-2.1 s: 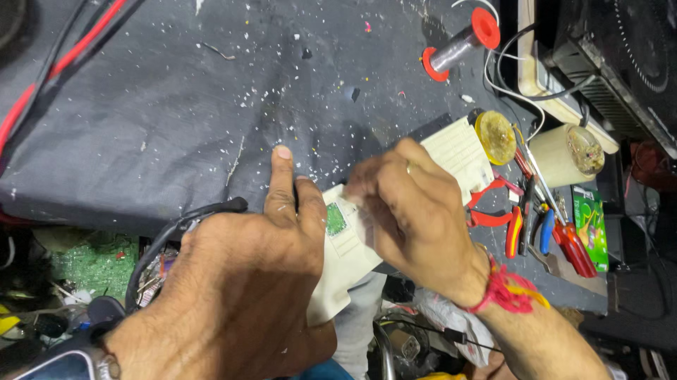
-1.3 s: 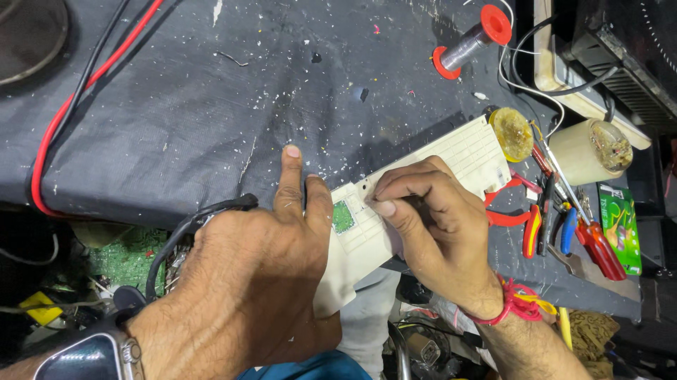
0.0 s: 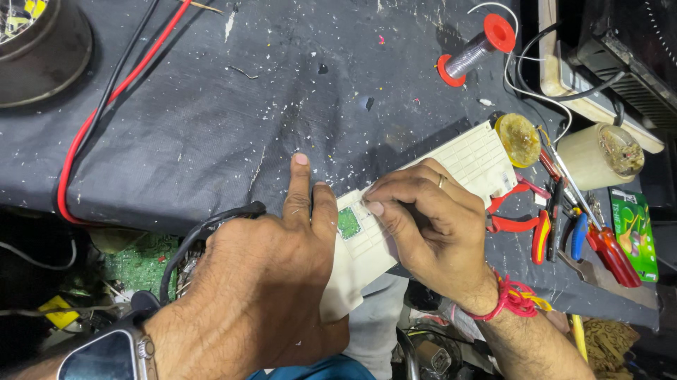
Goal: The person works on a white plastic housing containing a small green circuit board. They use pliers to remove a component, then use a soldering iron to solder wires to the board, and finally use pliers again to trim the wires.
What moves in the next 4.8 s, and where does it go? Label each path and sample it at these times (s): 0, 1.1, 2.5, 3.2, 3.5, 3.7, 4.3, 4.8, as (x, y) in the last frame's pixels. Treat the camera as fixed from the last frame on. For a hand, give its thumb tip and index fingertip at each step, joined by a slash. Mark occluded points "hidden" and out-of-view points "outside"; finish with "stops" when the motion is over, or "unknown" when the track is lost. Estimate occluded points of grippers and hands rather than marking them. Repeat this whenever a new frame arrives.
white plastic housing with green circuit board: (376, 222) (370, 239) (391, 187) (378, 167) (377, 166) (378, 167) (376, 170) (376, 172)
small thin metal blade: (364, 201) hidden (463, 224) (425, 201) (417, 201) (410, 202) hidden hidden
left hand: (320, 321)/(301, 190) outside/(325, 247) (351, 255)/(403, 145) (347, 241)/(387, 122) (355, 242)/(392, 126) (355, 242)/(393, 124) (352, 244)/(390, 128) (347, 252)/(388, 130)
right hand: (372, 203)/(374, 198) (360, 129)/(362, 121) (487, 230)/(486, 218) (448, 213)/(440, 197) (433, 214)/(431, 197) (427, 217)/(427, 199) (434, 247)/(413, 211) (416, 236)/(393, 201)

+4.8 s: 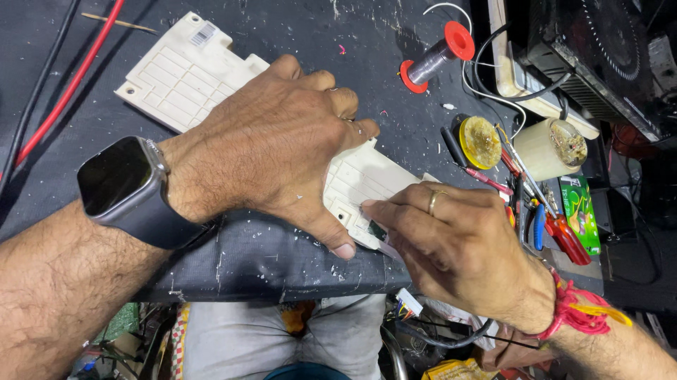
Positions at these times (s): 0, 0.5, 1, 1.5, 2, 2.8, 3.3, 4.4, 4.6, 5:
white plastic housing with green circuit board: (350, 176) (350, 174) (339, 176) (334, 178) (331, 178) (336, 175) (332, 173) (337, 179) (333, 180) (331, 181)
small thin metal blade: hidden (389, 215) (380, 222) (363, 212) hidden hidden hidden hidden hidden hidden
left hand: (329, 265)/(358, 128) (326, 257)/(360, 125) (319, 255)/(364, 129) (311, 257)/(357, 133) (312, 261)/(356, 129) (308, 228)/(359, 132) (303, 234)/(350, 132) (302, 239)/(351, 136) (300, 243)/(351, 136) (298, 247)/(346, 140)
right hand: (398, 241)/(373, 209) (419, 225)/(408, 207) (407, 231)/(395, 215) (380, 211)/(378, 192) (387, 211)/(378, 215) (389, 217)/(378, 207) (394, 211)/(380, 209) (393, 227)/(362, 216) (380, 228)/(354, 215) (380, 242)/(372, 225)

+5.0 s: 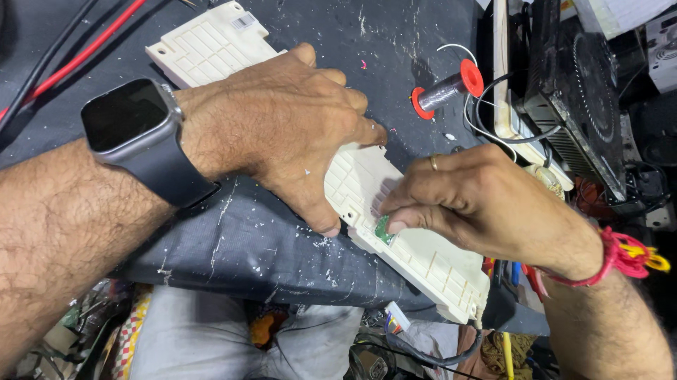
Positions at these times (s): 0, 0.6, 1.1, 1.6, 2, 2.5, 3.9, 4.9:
left hand: (311, 233)/(367, 140) (313, 234)/(370, 139) (314, 237)/(355, 131) (319, 218)/(362, 137) (313, 215)/(358, 138) (325, 222)/(369, 140) (314, 214)/(360, 134) (325, 220)/(368, 134)
right hand: (398, 231)/(390, 216) (395, 210)/(394, 193) (393, 207)/(401, 201) (401, 211)/(403, 204) (401, 209)/(400, 202) (406, 209)/(408, 201) (408, 206)/(403, 200) (417, 208)/(404, 202)

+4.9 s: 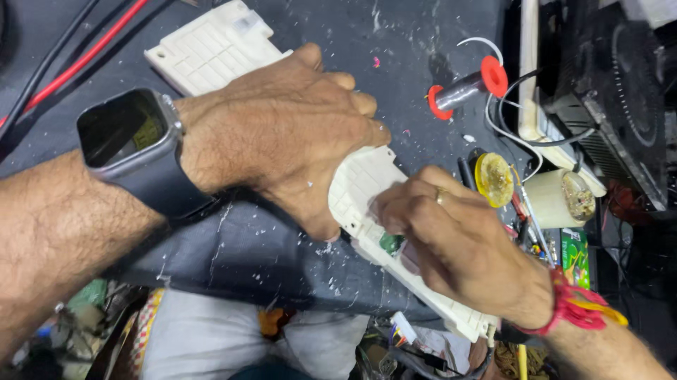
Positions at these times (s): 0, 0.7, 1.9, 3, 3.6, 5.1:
small thin metal blade: hidden hidden (375, 217) hidden hidden (402, 215)
left hand: (318, 233)/(369, 142) (311, 231)/(358, 147) (312, 231)/(363, 147) (309, 233)/(361, 144) (316, 241)/(379, 134) (324, 240)/(380, 119)
right hand: (418, 226)/(402, 221) (402, 219)/(378, 214) (389, 224)/(387, 195) (404, 226)/(393, 216) (388, 225)/(393, 214) (427, 234)/(424, 213)

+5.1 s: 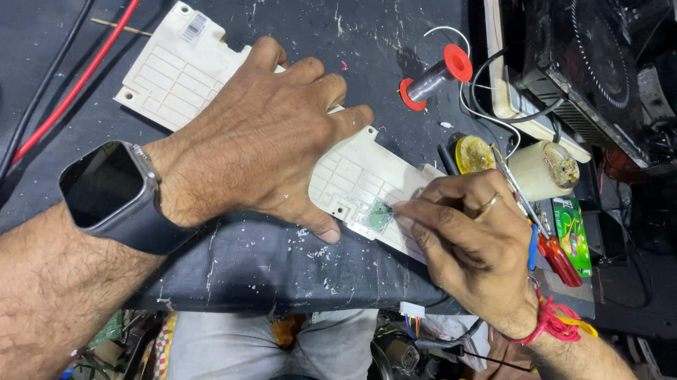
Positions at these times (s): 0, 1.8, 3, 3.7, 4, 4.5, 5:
white plastic housing with green circuit board: (336, 169) hidden (353, 142) (365, 145) (364, 144) (378, 144) (375, 146)
blue-handled cutting pliers: (532, 248) (532, 248) hidden (437, 300) (405, 231) (407, 225) (399, 226)
right hand: (417, 225)/(409, 206) (534, 232)/(530, 224) (439, 317)/(428, 291) (420, 326)/(455, 242) (396, 271)/(431, 209) (410, 264)/(440, 208) (414, 266)/(437, 211)

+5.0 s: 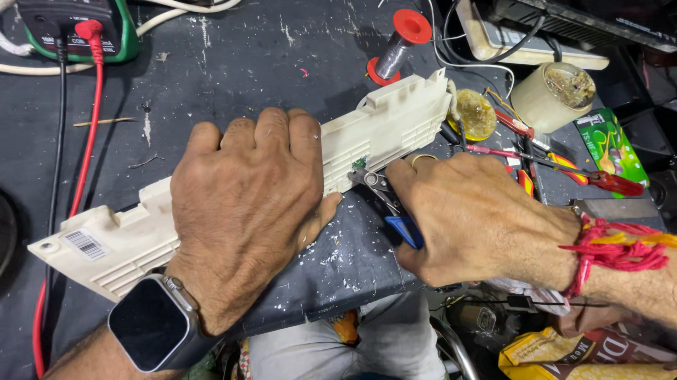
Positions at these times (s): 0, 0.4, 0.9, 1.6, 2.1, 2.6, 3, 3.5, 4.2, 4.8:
white plastic housing with green circuit board: (330, 156) (325, 159) (306, 159) (313, 162) (314, 161) (321, 162) (325, 156) (323, 160) (302, 165) (268, 157)
blue-handled cutting pliers: (394, 214) (404, 203) (503, 301) (445, 336) (419, 214) (396, 219) (393, 218) (408, 206) (611, 171) (593, 166)
left hand: (330, 200)/(281, 146) (333, 204)/(281, 141) (334, 205)/(267, 145) (336, 207)/(273, 147) (338, 211)/(275, 147) (335, 206)/(275, 151) (336, 211)/(272, 161) (337, 212)/(275, 161) (331, 218)/(258, 151) (298, 206)/(243, 149)
right hand: (412, 252)/(421, 191) (420, 233)/(411, 182) (451, 302)/(447, 231) (432, 302)/(409, 284) (433, 261)/(420, 167) (407, 263)/(408, 174) (406, 265)/(403, 184) (420, 243)/(384, 169) (563, 195)/(616, 117) (559, 159)/(577, 144)

